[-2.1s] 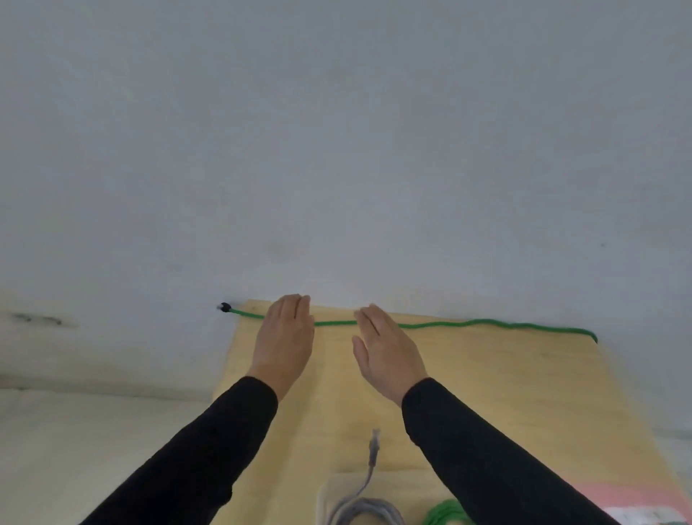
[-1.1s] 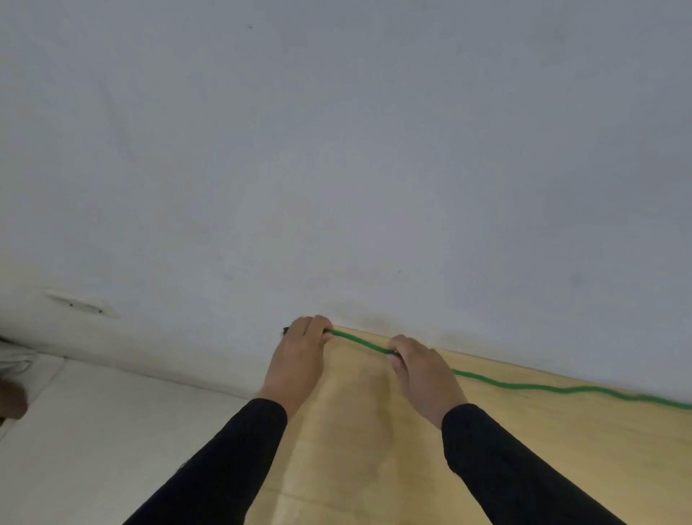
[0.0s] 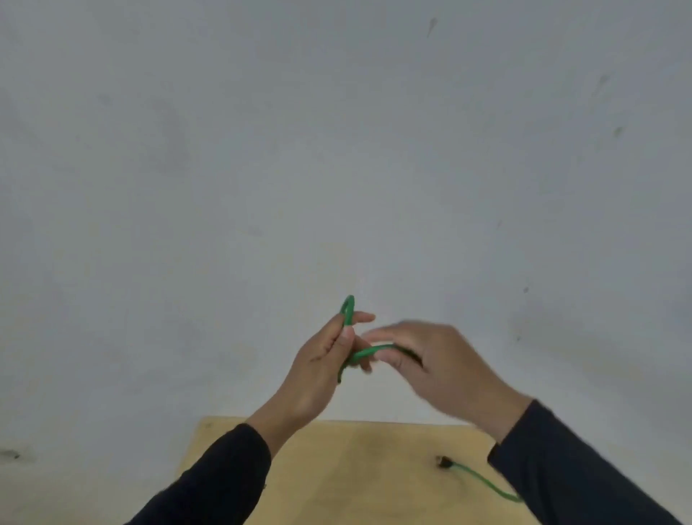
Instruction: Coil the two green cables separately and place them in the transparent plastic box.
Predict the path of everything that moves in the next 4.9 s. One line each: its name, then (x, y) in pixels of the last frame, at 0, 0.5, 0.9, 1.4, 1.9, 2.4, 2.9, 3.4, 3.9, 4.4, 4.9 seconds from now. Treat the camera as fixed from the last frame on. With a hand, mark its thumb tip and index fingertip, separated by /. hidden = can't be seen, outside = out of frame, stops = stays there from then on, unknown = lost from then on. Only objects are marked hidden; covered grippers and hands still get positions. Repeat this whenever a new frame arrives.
green network cable: (365, 351) (370, 263) (369, 292) (363, 289) (354, 349) (377, 343) (387, 360) (383, 350) (375, 342) (341, 323) (365, 475)
left hand: (351, 323)/(376, 318) (320, 235)/(361, 218) (368, 291)/(386, 278) (309, 256)/(380, 253) (360, 322)/(353, 369) (335, 290)/(355, 339) (350, 303)/(383, 326) (356, 297)/(384, 283) (357, 292)/(378, 285) (312, 280)/(335, 279) (331, 436)/(357, 428)
right hand: (371, 348)/(352, 335) (390, 316)/(372, 305) (365, 356)/(362, 347) (406, 282)/(387, 280) (360, 334)/(362, 336) (401, 289)/(402, 310) (416, 295)/(407, 296) (412, 302)/(400, 310) (402, 298)/(396, 308) (358, 320)/(348, 299) (386, 463)/(383, 419)

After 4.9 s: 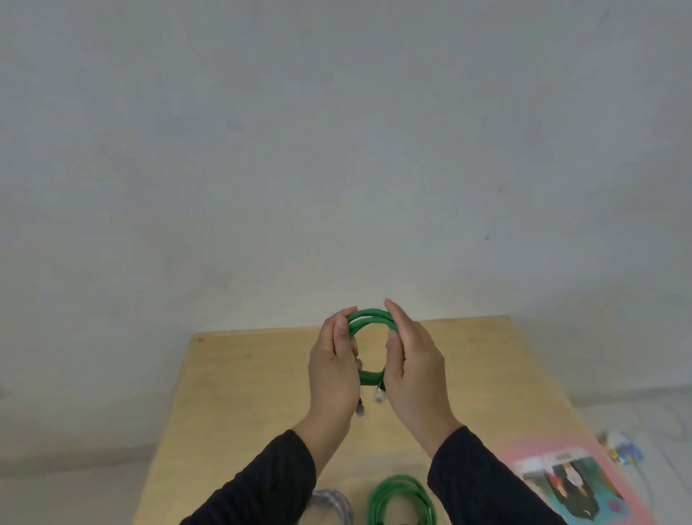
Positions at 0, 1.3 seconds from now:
green network cable: (371, 344) (414, 505)
left hand: (339, 317)/(361, 309) (400, 494)/(390, 461)
right hand: (390, 331)/(385, 298) (426, 511)/(415, 487)

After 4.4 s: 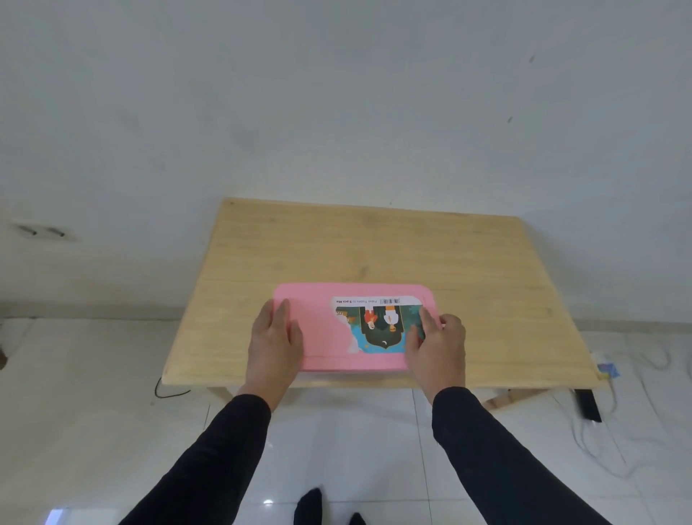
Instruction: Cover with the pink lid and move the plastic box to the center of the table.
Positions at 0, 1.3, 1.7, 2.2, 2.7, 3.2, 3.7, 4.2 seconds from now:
pink lid with sticker: (355, 326) (365, 326) (365, 326) (366, 332) (363, 288) (359, 215) (362, 204) (367, 197)
transparent plastic box: (355, 377) (355, 377) (355, 377) (365, 379) (364, 333) (359, 253) (361, 238) (368, 226)
left hand: (292, 321)/(283, 299) (302, 326)/(297, 308) (302, 324)/(298, 301) (304, 329)/(298, 307) (300, 283)/(296, 262) (307, 207)/(305, 195) (313, 194)/(311, 184) (306, 202)/(298, 188)
right hand: (415, 331)/(421, 314) (434, 330)/(436, 310) (432, 335)/(437, 307) (432, 340)/(437, 310) (429, 296)/(432, 273) (415, 221)/(417, 208) (415, 209)/(417, 198) (429, 219)/(444, 196)

